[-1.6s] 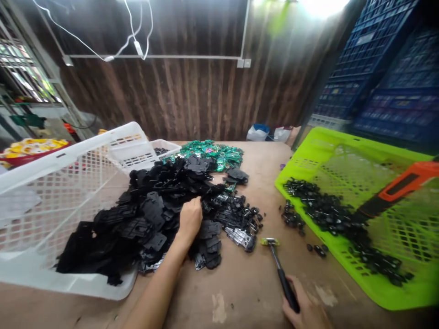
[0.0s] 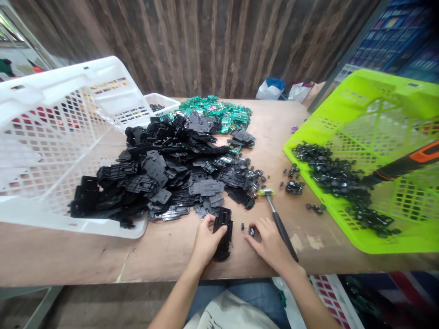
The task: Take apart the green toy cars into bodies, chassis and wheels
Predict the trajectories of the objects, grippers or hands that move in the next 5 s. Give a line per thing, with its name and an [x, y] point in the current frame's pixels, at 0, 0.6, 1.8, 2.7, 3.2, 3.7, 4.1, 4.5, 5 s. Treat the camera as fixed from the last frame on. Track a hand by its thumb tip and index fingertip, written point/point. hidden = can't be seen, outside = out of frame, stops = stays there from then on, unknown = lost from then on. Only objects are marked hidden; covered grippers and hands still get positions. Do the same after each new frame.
black toy car chassis: [222, 234] [235, 238] [229, 218] [225, 202] [225, 208] [217, 212] [208, 225] [231, 232] [241, 236]
green toy car body: hidden hidden hidden hidden [230, 147] [249, 176] [249, 235] [243, 235] [270, 231]
axle with black wheels: [248, 229] [240, 220] [228, 201] [211, 196] [213, 200] [206, 200] [199, 212] [214, 216] [233, 222]
axle with black wheels: hidden hidden [259, 178] [235, 206] [232, 214] [223, 217] [214, 234] [228, 239] [247, 246]
left hand: [227, 226]/[220, 225] [239, 231]/[238, 230] [234, 212]/[225, 210] [223, 198]/[215, 196] [221, 202]/[217, 199] [214, 202]/[208, 198] [208, 217]/[197, 208] [233, 234]/[226, 218] [237, 231]/[231, 219]
right hand: [250, 233]/[252, 229] [241, 225]/[240, 218] [254, 180]/[259, 174] [234, 216]/[237, 193] [228, 143]/[229, 140] [251, 162]/[248, 169] [250, 226]/[251, 219] [237, 239]/[244, 220] [275, 227]/[263, 219]

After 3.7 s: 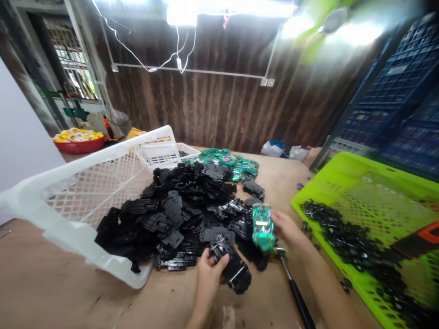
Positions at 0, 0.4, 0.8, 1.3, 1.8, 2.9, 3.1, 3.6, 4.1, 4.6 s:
black toy car chassis: [230, 265] [221, 281] [246, 296] [258, 304] [258, 304] hidden hidden [257, 325] [262, 325] [255, 317]
green toy car body: [263, 228] [264, 306] [259, 302] [291, 301] [268, 306] [257, 307] [249, 308] [258, 315] [257, 306] [253, 304]
axle with black wheels: [219, 249] [212, 262] [227, 271] [247, 282] hidden hidden [238, 299] [239, 299] [244, 306] [240, 300]
axle with black wheels: [237, 274] [227, 295] [243, 306] [265, 322] hidden hidden hidden [279, 326] outside hidden
left hand: [229, 253]/[221, 247] [222, 270]/[210, 257] [250, 299]/[239, 275] [253, 296]/[244, 278] [263, 309]/[258, 286] [261, 321]/[248, 288] [255, 309]/[246, 287] [257, 307]/[252, 302] [250, 322]/[250, 297] [257, 314]/[253, 304]
right hand: [265, 214]/[262, 220] [266, 294]/[267, 283] [253, 308]/[260, 282] [297, 296]/[283, 284] [261, 317]/[271, 291] [260, 321]/[256, 297] [255, 322]/[245, 299] [265, 325]/[261, 314] [272, 297]/[264, 300] [266, 312]/[261, 310]

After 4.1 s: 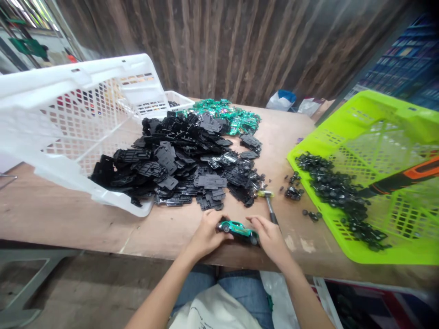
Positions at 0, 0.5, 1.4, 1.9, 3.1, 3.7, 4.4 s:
small hammer with black handle: [273, 218] [273, 218] [292, 260] [269, 235] stops
black toy car chassis: [239, 238] [234, 234] [240, 231] [261, 236] hidden hidden hidden
green toy car body: [237, 228] [235, 227] [250, 228] [261, 228] [282, 227] stops
black toy car chassis: hidden hidden hidden hidden [205, 181] [211, 226] [224, 233]
axle with black wheels: hidden [314, 215] [314, 215] [314, 215] [312, 209] [234, 234] [230, 219]
left hand: [230, 236]/[231, 222] [236, 232]/[233, 226] [233, 223]/[231, 218] [257, 236]/[270, 220] [201, 180]/[200, 175] [214, 220]/[214, 216] [228, 232]/[231, 229]
right hand: [249, 221]/[243, 224] [243, 231]/[240, 230] [292, 284]/[280, 283] [266, 236]/[267, 217] [313, 211]/[307, 208] [234, 235]/[232, 229] [233, 224]/[233, 222]

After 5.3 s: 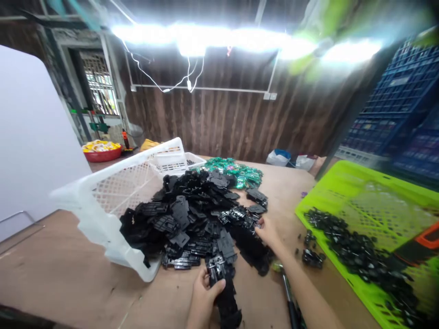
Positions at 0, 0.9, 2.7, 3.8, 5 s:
black toy car chassis: [225, 292] [230, 266] [233, 264] [244, 302] hidden
green toy car body: hidden hidden [249, 194] [256, 306] [249, 301]
axle with black wheels: [217, 268] [217, 258] [220, 252] hidden [245, 280]
axle with black wheels: [260, 223] [271, 235] [242, 272] hidden hidden
left hand: [226, 277]/[218, 265] [230, 261]/[220, 256] [228, 255]/[218, 248] [247, 310]/[246, 280] [244, 300]/[235, 275]
right hand: [256, 227]/[256, 225] [264, 232]/[266, 234] [251, 195]/[248, 189] [250, 317]/[263, 290] [252, 313]/[249, 292]

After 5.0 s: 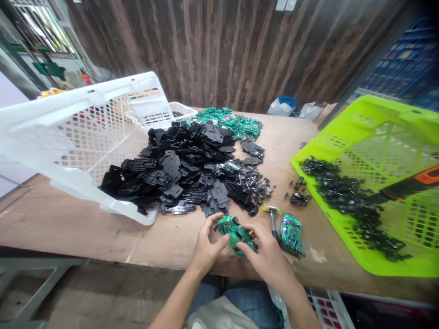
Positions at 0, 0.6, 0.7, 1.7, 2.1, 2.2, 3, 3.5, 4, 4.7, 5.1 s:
small hammer with black handle: [276, 235] [276, 235] [276, 235] [276, 235] [276, 235] [276, 235] [275, 271] [247, 219] stops
black toy car chassis: hidden [233, 245] [233, 244] [231, 245] [235, 246] [237, 249] [233, 239] [246, 245] [261, 249] hidden hidden
green toy car body: [237, 235] [237, 241] [236, 239] [232, 239] [234, 235] [236, 235] [241, 235] [245, 235] [258, 236] [280, 227] [280, 227]
axle with black wheels: [234, 221] [222, 230] [222, 228] [220, 236] [222, 234] hidden hidden hidden hidden hidden hidden
left hand: [232, 235]/[225, 217] [232, 232]/[232, 229] [231, 232]/[231, 231] [234, 243]/[233, 237] [235, 239]/[234, 236] [237, 237]/[235, 236] [227, 229]/[224, 225] [242, 243]/[247, 224] [248, 245]/[263, 237] [243, 151]/[241, 146] [231, 153]/[229, 149]
right hand: [239, 243]/[237, 229] [239, 242]/[238, 238] [241, 245]/[239, 243] [244, 244]/[236, 240] [243, 234]/[238, 235] [246, 225]/[242, 232] [286, 299]/[275, 299] [252, 243]/[251, 224] [267, 247]/[263, 236] [285, 194]/[278, 194] [279, 186]/[273, 184]

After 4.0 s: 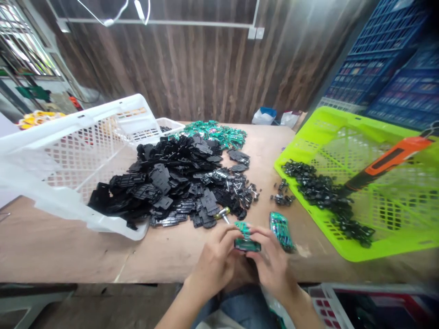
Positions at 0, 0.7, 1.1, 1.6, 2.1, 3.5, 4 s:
green toy car body: [245, 237] [267, 227] stops
black toy car chassis: hidden hidden hidden [209, 144] [221, 199] [198, 249] [217, 246]
left hand: [235, 245]/[247, 235] [229, 159]/[227, 154] [218, 161]/[217, 158] [208, 148]/[208, 146] [216, 202]/[216, 193] [202, 240]/[200, 237] [222, 242]/[226, 237]
right hand: [253, 245]/[247, 235] [268, 195]/[263, 195] [264, 188]/[258, 187] [251, 183]/[249, 179] unknown

